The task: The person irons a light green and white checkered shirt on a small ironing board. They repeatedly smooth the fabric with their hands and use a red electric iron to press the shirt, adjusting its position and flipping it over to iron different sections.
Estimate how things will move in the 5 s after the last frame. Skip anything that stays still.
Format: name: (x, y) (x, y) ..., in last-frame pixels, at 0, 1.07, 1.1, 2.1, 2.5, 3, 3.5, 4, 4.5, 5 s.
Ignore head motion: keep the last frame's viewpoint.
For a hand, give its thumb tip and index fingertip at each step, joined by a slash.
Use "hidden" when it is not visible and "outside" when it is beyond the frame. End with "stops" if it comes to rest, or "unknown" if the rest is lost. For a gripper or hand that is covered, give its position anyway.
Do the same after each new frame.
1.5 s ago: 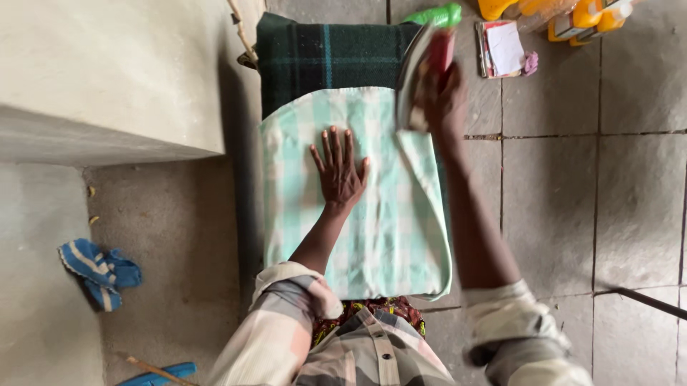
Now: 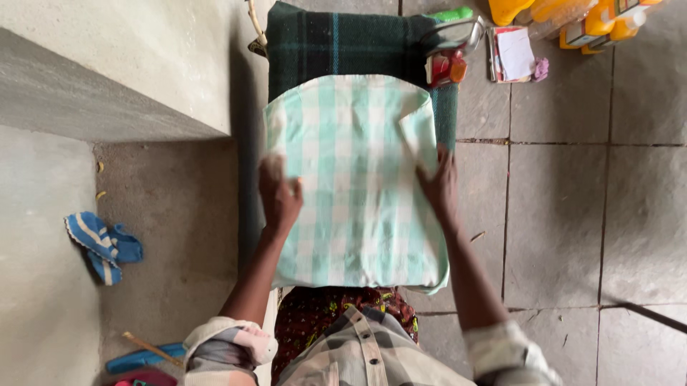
light green and white checkered shirt: (354, 182) (388, 243) (388, 245) (332, 279) (494, 380) (428, 246) (360, 186) stops
left hand: (296, 178)/(277, 157) (227, 185)/(226, 185) (226, 189)/(225, 185) (278, 343)/(276, 337) outside (280, 171)/(271, 171) (261, 103)/(252, 100) (298, 92)/(291, 85) (300, 80)/(289, 84) (292, 78)/(287, 79)
right hand: (420, 169)/(442, 148) (562, 172)/(567, 164) (563, 175)/(569, 166) (470, 293)/(472, 280) (561, 289)/(570, 279) (565, 185)/(574, 169) (502, 85)/(518, 79) (451, 129)/(454, 139) (461, 116)/(461, 128) (473, 94)/(474, 96)

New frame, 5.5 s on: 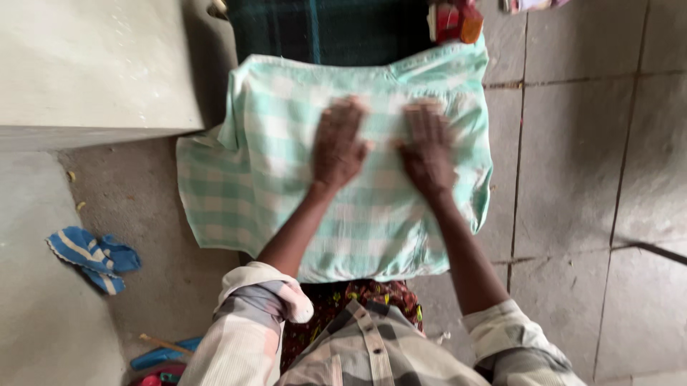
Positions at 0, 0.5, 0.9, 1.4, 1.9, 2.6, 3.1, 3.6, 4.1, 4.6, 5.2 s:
red electric iron: (455, 18) (455, 18) outside (390, 147) (349, 121) (412, 137) (414, 129) (387, 127) (365, 176) (414, 140) (446, 44)
left hand: (372, 142)/(360, 107) (342, 140)/(318, 110) (334, 147)/(315, 118) (323, 151)/(307, 125) (317, 151)/(307, 127) (322, 140)/(302, 115) (336, 121)/(317, 91) (306, 135)/(311, 102) (289, 134)/(295, 107) (359, 131)/(342, 99) (360, 128)/(344, 97)
right hand: (400, 142)/(414, 109) (441, 52)/(481, 32) outside (391, 130)/(401, 131) (344, 100)/(361, 107) (399, 123)/(416, 118) (397, 122)/(410, 112) (370, 129)/(380, 124) (346, 187)/(343, 176) (398, 134)/(415, 129) (487, 43)/(494, 23)

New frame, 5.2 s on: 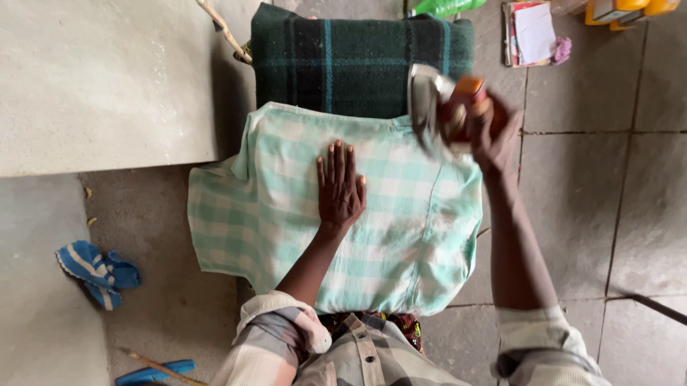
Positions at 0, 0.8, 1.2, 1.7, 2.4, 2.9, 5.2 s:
light green and white checkered shirt: (354, 212) (354, 212) (354, 212) (354, 212) (345, 208) (361, 228) (516, 341)
red electric iron: (445, 110) (453, 50) (451, 57) (453, 70) stops
left hand: (363, 177)/(350, 148) (362, 169)/(347, 141) (363, 177)/(346, 147) (367, 202)/(350, 170) (322, 318)/(329, 298) (350, 322)/(355, 323) (385, 335)/(375, 313)
right hand: (483, 112)/(490, 93) (486, 52)/(468, 52) (482, 57)/(474, 49) (494, 56)/(487, 41) (431, 293)/(460, 287) (511, 316)/(503, 306) (565, 175)/(560, 159)

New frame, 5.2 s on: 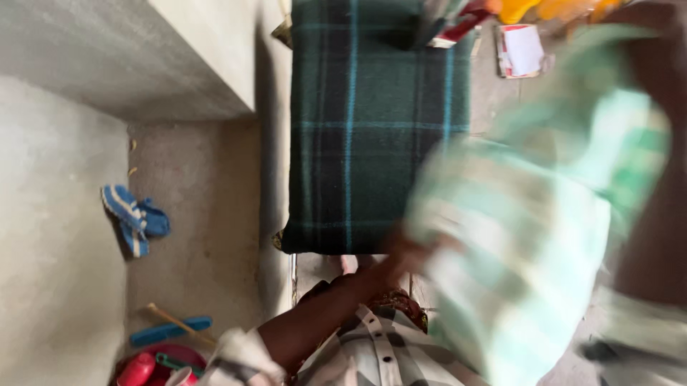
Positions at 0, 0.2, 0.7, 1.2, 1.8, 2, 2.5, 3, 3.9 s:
light green and white checkered shirt: (531, 231) (389, 179) (385, 161) (385, 174) (385, 183) (389, 171) (385, 158) (381, 158) (374, 152)
left hand: (410, 238)/(399, 229) (305, 194)/(303, 190) (340, 111)/(325, 84) (294, 91)/(305, 84) (336, 119)/(320, 113) (333, 98)/(318, 81) (321, 76)/(313, 82) (298, 106)/(281, 109) (359, 87)/(350, 62)
right hand: (554, 51)/(548, 36) (401, 49)/(391, 41) (471, 113)/(477, 93) (419, 124)/(414, 99) (481, 134)/(479, 131) (495, 116)/(499, 120) (483, 86)/(489, 88) (479, 79)/(488, 83) (421, 128)/(433, 101)

